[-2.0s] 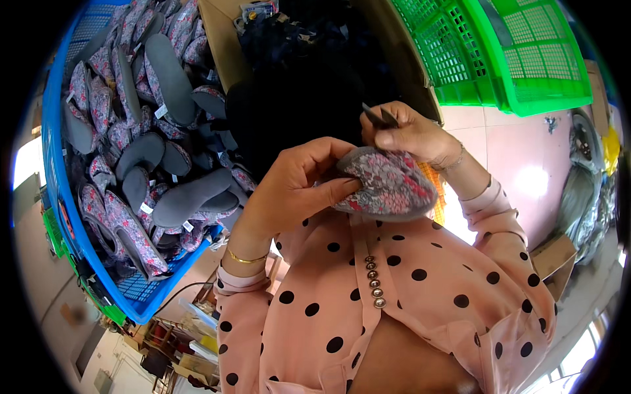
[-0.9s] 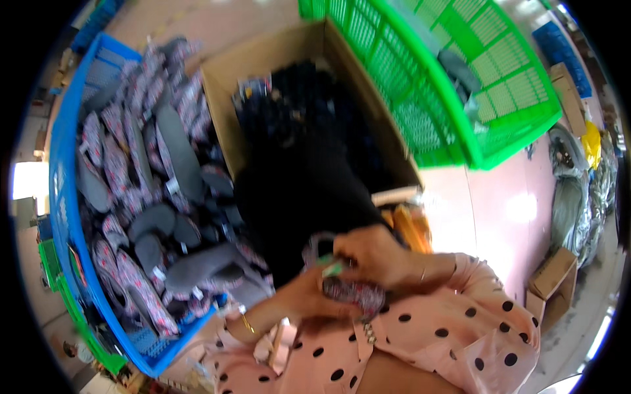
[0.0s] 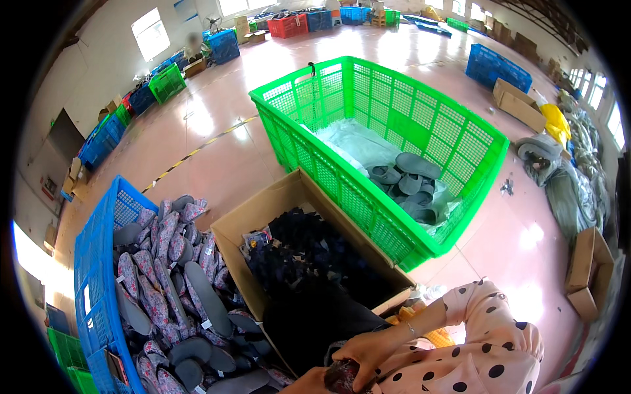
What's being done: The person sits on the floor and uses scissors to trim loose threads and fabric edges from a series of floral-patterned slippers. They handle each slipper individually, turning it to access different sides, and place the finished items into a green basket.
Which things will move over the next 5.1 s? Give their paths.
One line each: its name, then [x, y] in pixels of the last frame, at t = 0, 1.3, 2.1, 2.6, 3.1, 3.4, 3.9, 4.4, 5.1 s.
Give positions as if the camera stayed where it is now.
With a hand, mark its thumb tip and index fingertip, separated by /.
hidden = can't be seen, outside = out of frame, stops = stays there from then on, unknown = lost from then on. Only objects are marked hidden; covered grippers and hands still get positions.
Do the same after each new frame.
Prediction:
small thread scissors: hidden [340, 312] [346, 279] [335, 300] [317, 301] [308, 288] [327, 319] [358, 289] [336, 310]
gray slipper with floral lining: [342, 375] [314, 325] [334, 328] [327, 337] [301, 327] [286, 320] [292, 325] [280, 329] [278, 324]
left hand: outside/[357, 379] [302, 336]/[300, 334] [318, 333]/[311, 325] [330, 341]/[322, 324] [297, 330]/[292, 313] [279, 323]/[280, 302] [286, 324]/[284, 307] [272, 331]/[266, 317] [248, 329]/[254, 313]
right hand: [353, 383]/[341, 371] [335, 324]/[331, 305] [329, 292]/[339, 296] [322, 315]/[320, 308] [306, 319]/[307, 315] [294, 298]/[296, 295] [311, 320]/[302, 302] [339, 304]/[345, 303] [325, 322]/[324, 317]

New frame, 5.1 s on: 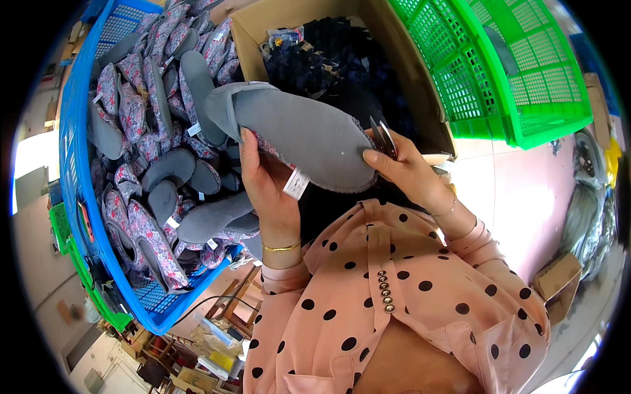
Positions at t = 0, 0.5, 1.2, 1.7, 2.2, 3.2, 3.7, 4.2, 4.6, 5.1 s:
small thread scissors: [384, 140] [389, 137] [433, 109] [369, 144] [392, 121] [403, 158] [399, 193] [414, 200] [371, 135] [368, 149]
gray slipper with floral lining: [294, 136] [294, 144] [287, 148] [286, 151] [288, 151] [326, 139] [363, 192] [404, 242] [375, 175] [364, 171]
left hand: [245, 138]/[261, 114] [323, 173]/[308, 149] [328, 164]/[317, 149] [328, 166]/[316, 149] [330, 167]/[322, 151] [381, 192]/[366, 168] [393, 244]/[397, 224] [400, 244]/[401, 225] [366, 156]/[363, 143] [352, 152]/[351, 144]
right hand: [365, 153]/[360, 144] [376, 141]/[372, 125] [408, 119]/[402, 126] [370, 155]/[387, 146] [391, 129]/[396, 137] [395, 159]/[394, 151] [400, 215]/[396, 197] [402, 224]/[390, 219] [369, 147]/[369, 153] [372, 163]/[377, 144]

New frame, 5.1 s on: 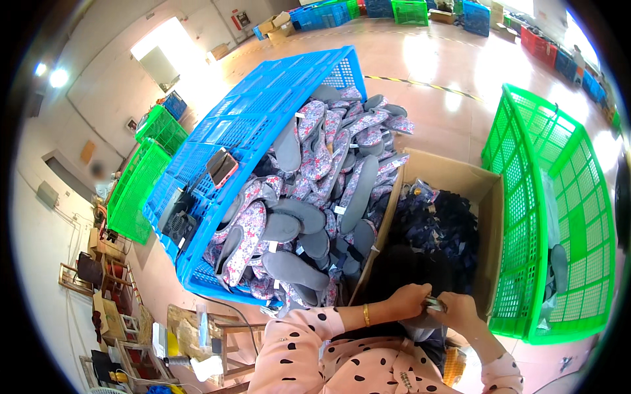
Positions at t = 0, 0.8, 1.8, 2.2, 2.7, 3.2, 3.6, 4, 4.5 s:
small thread scissors: [435, 304] [447, 314] [452, 280] [451, 289] [448, 301] [445, 313] [456, 326] [453, 332] [451, 335]
gray slipper with floral lining: [422, 317] [433, 317] [440, 284] [535, 282] hidden hidden hidden hidden hidden
gray slipper with floral lining: [295, 270] [295, 270] [295, 270] [295, 270] [299, 267] [396, 316] [411, 337] [408, 339] [408, 343]
left hand: [423, 301]/[426, 296] [417, 325]/[435, 301] [435, 270]/[438, 262] [363, 287]/[360, 283] [303, 269]/[290, 270] [411, 344]/[412, 341] [422, 322]/[425, 310] [431, 312]/[427, 316] [430, 315]/[425, 320]
right hand: [432, 314]/[442, 305] [438, 328]/[450, 310] [454, 285]/[461, 282] [547, 284]/[541, 280] [475, 292]/[463, 300] [430, 324]/[432, 318] [440, 341]/[439, 324] [439, 341]/[437, 326] [446, 340]/[450, 328]

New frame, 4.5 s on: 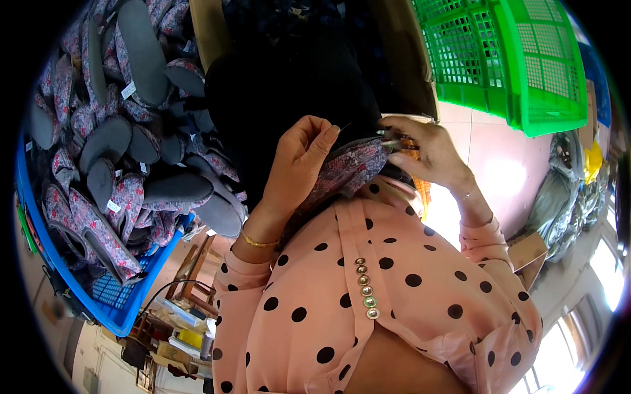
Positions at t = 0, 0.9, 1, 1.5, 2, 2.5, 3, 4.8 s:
small thread scissors: [394, 141] [402, 159] [402, 162] [409, 185] [409, 193] [404, 133] [348, 92] [347, 85]
gray slipper with floral lining: [337, 177] [347, 181] [349, 185] [351, 198] [340, 205] [331, 167] [261, 147] [306, 128]
left hand: [339, 130]/[336, 139] [352, 143]/[354, 142] [361, 158]/[361, 150] [357, 182]/[363, 171] [353, 183]/[359, 175] [344, 140]/[338, 102] [230, 114]/[214, 58] [369, 64]/[363, 69]
right hand: [391, 152]/[387, 128] [385, 175]/[385, 149] [384, 176]/[384, 151] [389, 186]/[389, 165] [386, 189]/[385, 170] [370, 145]/[374, 134] [307, 111]/[306, 79] [355, 95]/[351, 96]

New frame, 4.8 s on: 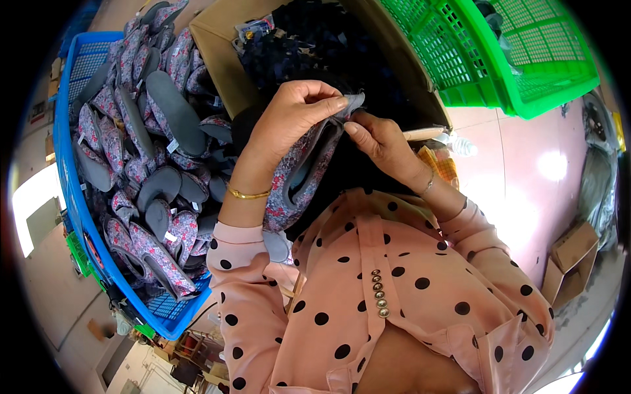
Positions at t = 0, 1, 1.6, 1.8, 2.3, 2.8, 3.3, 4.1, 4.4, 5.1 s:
small thread scissors: [340, 120] hidden [352, 95] [373, 110] [357, 201] [346, 219] [305, 156] [352, 110] [343, 114] [347, 118]
gray slipper with floral lining: [306, 165] [308, 138] [304, 166] [344, 188] [342, 242] [329, 243] [299, 178] [309, 136] stops
left hand: [344, 101]/[345, 104] [318, 136]/[315, 128] [334, 146]/[327, 138] [343, 197]/[342, 187] [333, 276]/[336, 218] [331, 275]/[338, 248] [284, 160]/[271, 157] [278, 148]/[273, 132] [295, 135]/[288, 123] [305, 133]/[298, 122]
right hand: [346, 128]/[349, 128] [341, 119]/[366, 105] [340, 102]/[348, 103] [356, 127]/[339, 128] [353, 243]/[345, 229] [360, 274]/[343, 232] [313, 162]/[314, 151] [350, 123]/[364, 109] [342, 127]/[359, 112] [345, 133]/[360, 117]

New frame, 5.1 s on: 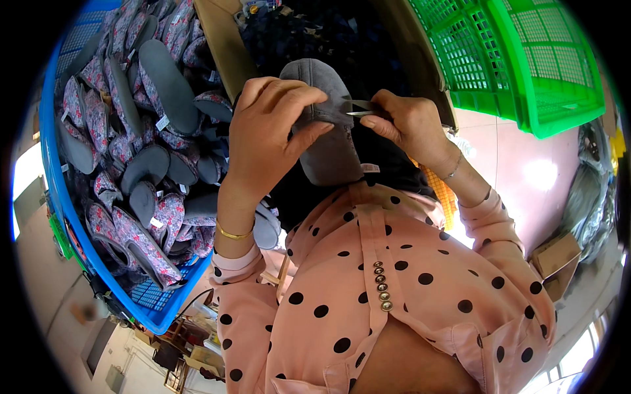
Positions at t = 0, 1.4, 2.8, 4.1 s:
small thread scissors: [365, 108] hidden [350, 121] [364, 104]
floral slipper with gray sole: hidden hidden [305, 257] [253, 245]
left hand: [323, 120]/[317, 107] [266, 90]/[276, 83] [317, 260]/[309, 262] [253, 215]/[244, 220]
right hand: [362, 124]/[378, 109] [324, 111]/[355, 91] [349, 118]/[351, 135] [359, 114]/[361, 124]

